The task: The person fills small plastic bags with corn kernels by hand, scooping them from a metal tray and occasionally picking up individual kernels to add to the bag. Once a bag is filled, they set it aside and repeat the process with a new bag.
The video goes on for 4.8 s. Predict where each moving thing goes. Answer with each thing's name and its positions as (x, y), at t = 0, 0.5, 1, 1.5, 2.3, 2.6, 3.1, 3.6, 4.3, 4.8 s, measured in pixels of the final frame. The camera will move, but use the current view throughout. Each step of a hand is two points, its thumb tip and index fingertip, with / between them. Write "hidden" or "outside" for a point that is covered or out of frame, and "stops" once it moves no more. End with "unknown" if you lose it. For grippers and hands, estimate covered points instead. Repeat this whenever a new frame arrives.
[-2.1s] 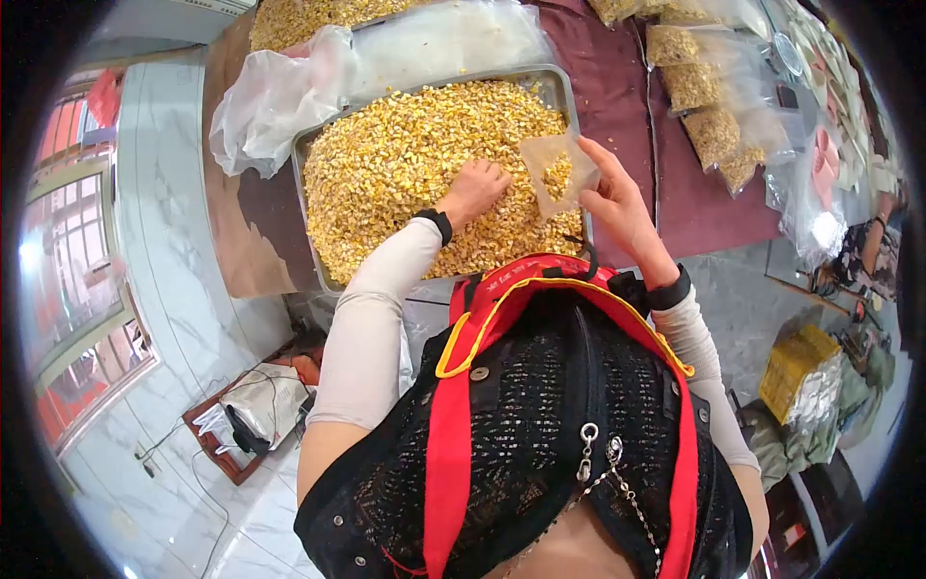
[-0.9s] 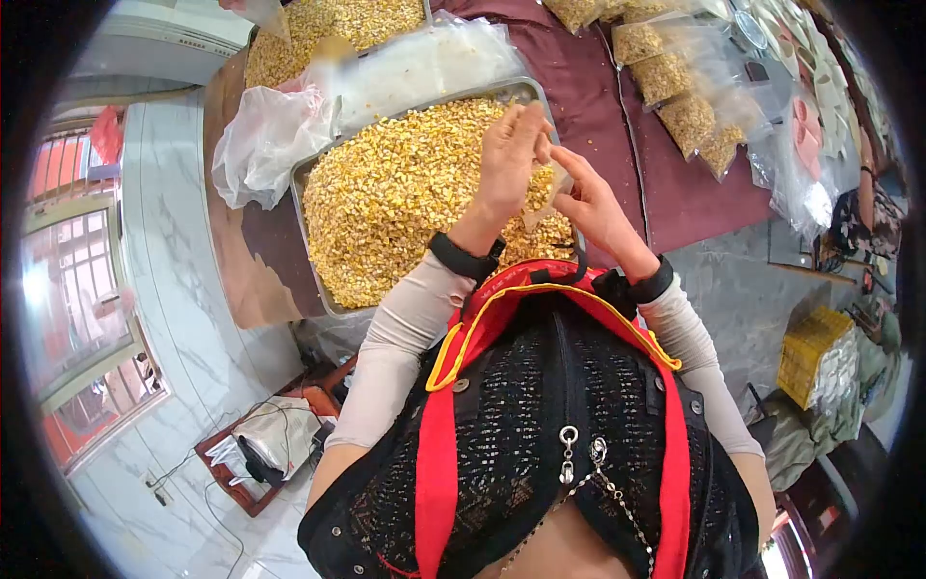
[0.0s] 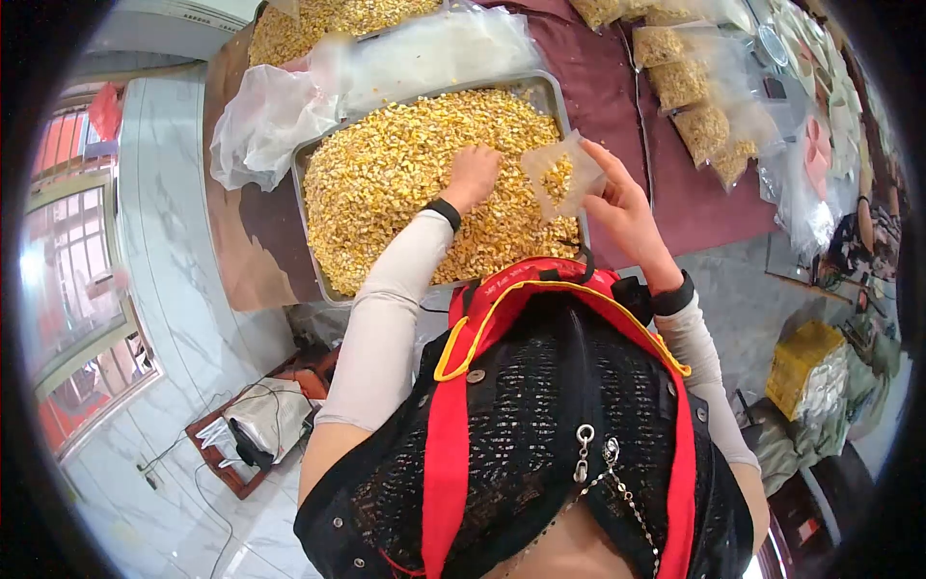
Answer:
small clear plastic bag with corn kernels: (560, 177) (558, 181) (555, 182) (557, 184) (552, 182) (551, 176) (542, 175) (539, 178) (555, 182) (556, 180)
left hand: (498, 167)/(492, 162) (499, 190)/(501, 181) (444, 135)/(459, 135) (499, 89)/(522, 101) (446, 82)/(460, 110) (491, 163)/(483, 156) (494, 177)/(490, 175) (456, 140)/(471, 134) (519, 96)/(538, 133) (537, 101)/(548, 134)
right hand: (591, 201)/(587, 144) (588, 200)/(582, 145) (586, 197)/(580, 148) (584, 198)/(576, 148) (581, 197)/(573, 147) (584, 196)/(571, 150) (574, 184)/(566, 153) (570, 197)/(555, 154) (569, 199)/(562, 142) (575, 194)/(568, 140)

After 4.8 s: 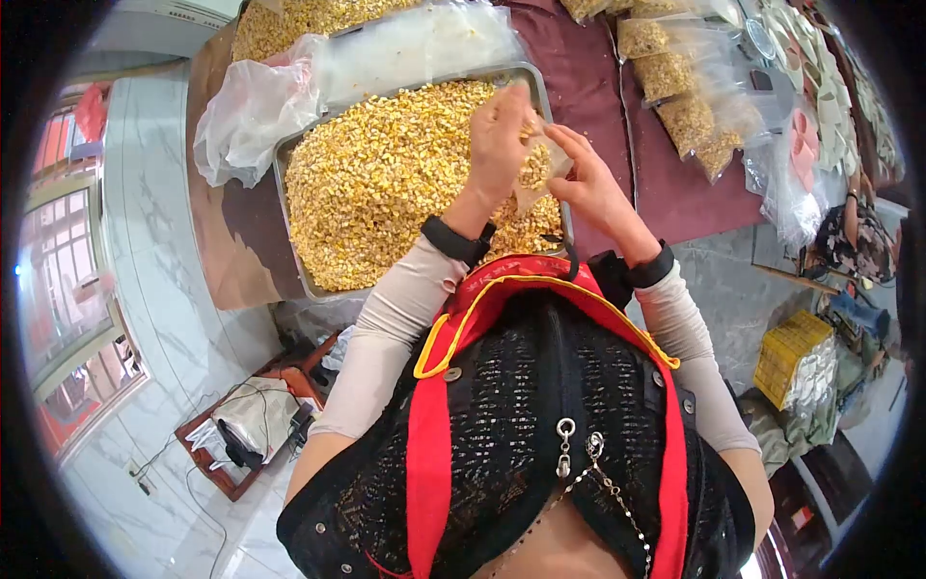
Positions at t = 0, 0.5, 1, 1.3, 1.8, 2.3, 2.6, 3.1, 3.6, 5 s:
left hand: (516, 89)/(528, 121) (486, 176)/(481, 169) (474, 155)/(465, 161) (422, 145)/(435, 146) (443, 82)/(466, 108) (525, 93)/(528, 130) (446, 82)/(459, 106) (476, 173)/(471, 166) (474, 149)/(469, 156) (516, 88)/(528, 127)

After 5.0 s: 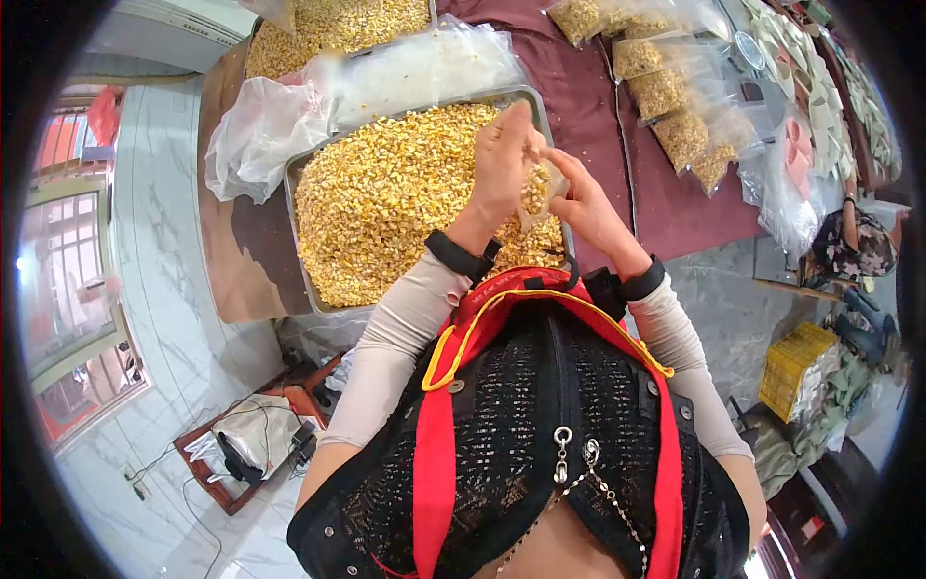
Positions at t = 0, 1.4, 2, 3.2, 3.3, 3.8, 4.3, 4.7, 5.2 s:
small clear plastic bag with corn kernels: (538, 191) (534, 180) (538, 188) (558, 178) (554, 178) (530, 185) (537, 191) (538, 192) (552, 178)
left hand: (516, 105)/(528, 141) (441, 152)/(455, 148) (492, 102)/(508, 127) (506, 201)/(501, 192) (502, 201)/(496, 195) (443, 150)/(457, 152) (490, 115)/(500, 147) (509, 117)/(525, 135) (453, 123)/(461, 132)
right hand: (558, 199)/(546, 147) (559, 195)/(548, 147) (558, 203)/(549, 152) (581, 202)/(578, 147) (581, 201)/(576, 147) (554, 200)/(548, 145) (555, 204)/(549, 151) (555, 207)/(548, 155) (577, 197)/(575, 142)

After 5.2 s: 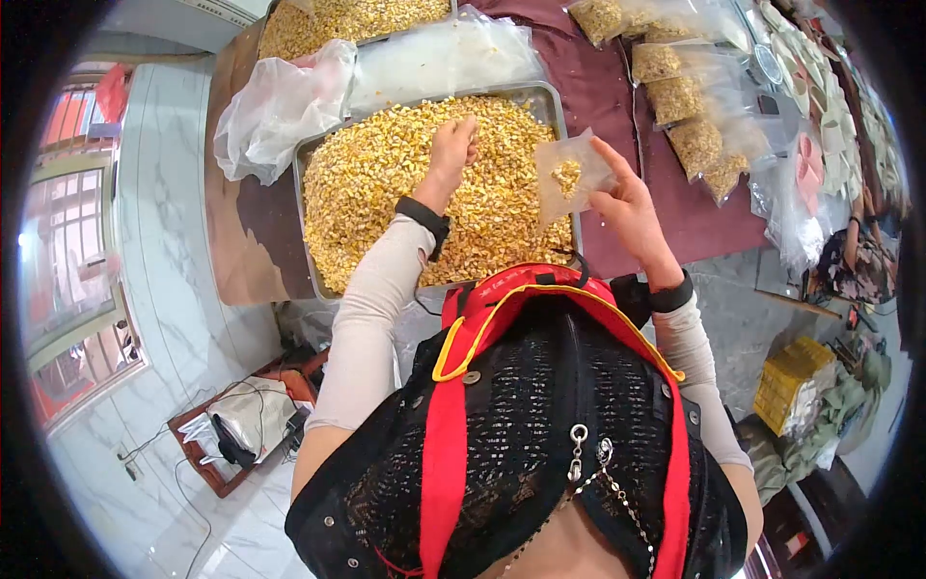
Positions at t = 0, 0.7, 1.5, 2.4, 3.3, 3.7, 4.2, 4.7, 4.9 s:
small clear plastic bag with corn kernels: (570, 177) (572, 171) (559, 178) (565, 194) (582, 175) (597, 167) (582, 172) (558, 177) (564, 183)
left hand: (471, 115)/(478, 125) (494, 168)/(493, 166) (462, 144)/(473, 151) (540, 118)/(564, 119) (472, 131)/(484, 132) (511, 195)/(504, 190) (487, 133)/(498, 138) (480, 87)/(498, 108) (529, 92)/(537, 129)
right hand: (594, 198)/(594, 143) (597, 200)/(595, 148) (585, 201)/(581, 150) (579, 202)/(580, 151) (607, 199)/(609, 145) (623, 195)/(625, 142) (606, 197)/(606, 145) (580, 197)/(579, 146) (581, 201)/(580, 147)

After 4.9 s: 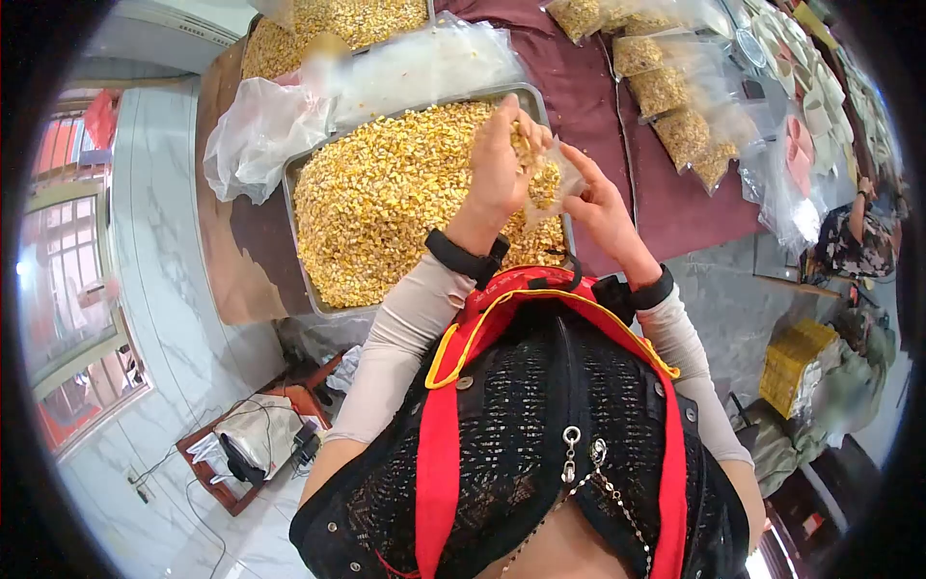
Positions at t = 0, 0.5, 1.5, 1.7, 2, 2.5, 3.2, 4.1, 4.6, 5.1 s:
small clear plastic bag with corn kernels: (548, 185) (558, 181) (609, 173) (608, 172) (606, 162) (602, 163) (590, 167) stops
left hand: (506, 97)/(516, 134) (482, 96)/(489, 118) (402, 190)/(406, 180) (353, 224)/(357, 214) (427, 241)/(396, 215) (455, 184)/(448, 160) (429, 267)/(395, 272) (477, 179)/(449, 163) (403, 238)/(370, 235) (439, 200)/(413, 182)
right hand: (567, 202)/(562, 148) (584, 203)/(583, 146) (639, 189)/(648, 149) (642, 186)/(648, 146) (640, 173)/(647, 135) (636, 173)/(639, 133) (627, 166)/(625, 128) (623, 168)/(615, 131) (629, 174)/(625, 137) (631, 175)/(633, 135)

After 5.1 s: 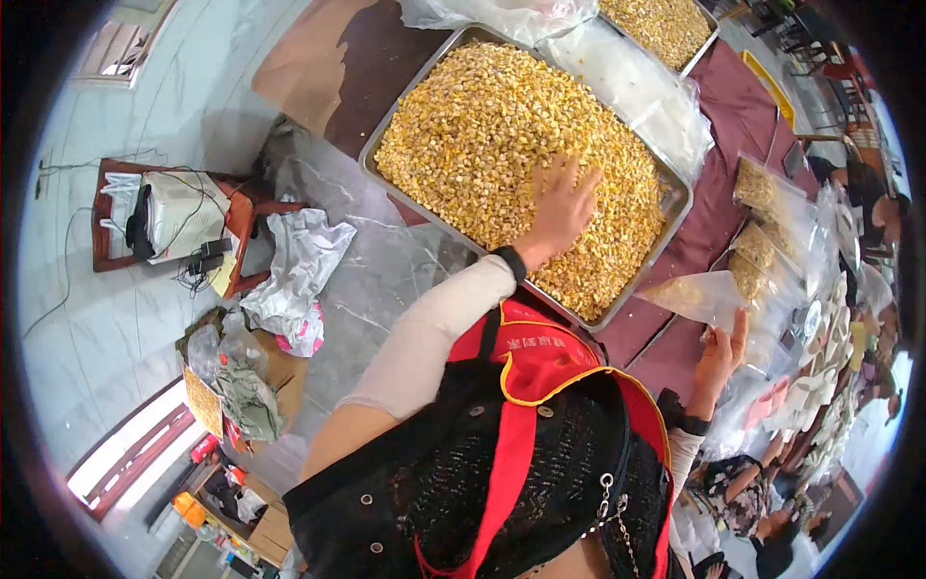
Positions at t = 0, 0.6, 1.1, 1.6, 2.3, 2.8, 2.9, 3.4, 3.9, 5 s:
small clear plastic bag with corn kernels: (697, 298) (683, 286) (668, 282) (669, 272) (676, 266) (679, 258) (680, 255) (675, 274) (675, 273) (683, 287)
left hand: (592, 201)/(595, 169) (571, 176)/(583, 159) (583, 181)/(594, 175) (593, 215)/(594, 208) (398, 41)/(395, 49) (403, 60)/(397, 58) (407, 59)/(403, 61) (519, 100)/(518, 100) (500, 66)/(494, 66) (578, 158)/(577, 161)
right hand: (720, 330)/(740, 308) (701, 326)/(727, 298) (684, 317)/(710, 293) (688, 310)/(714, 283) (702, 306)/(724, 277) (708, 296)/(729, 274) (711, 296)/(731, 271) (701, 320)/(725, 292) (698, 315)/(724, 288) (690, 327)/(715, 294)

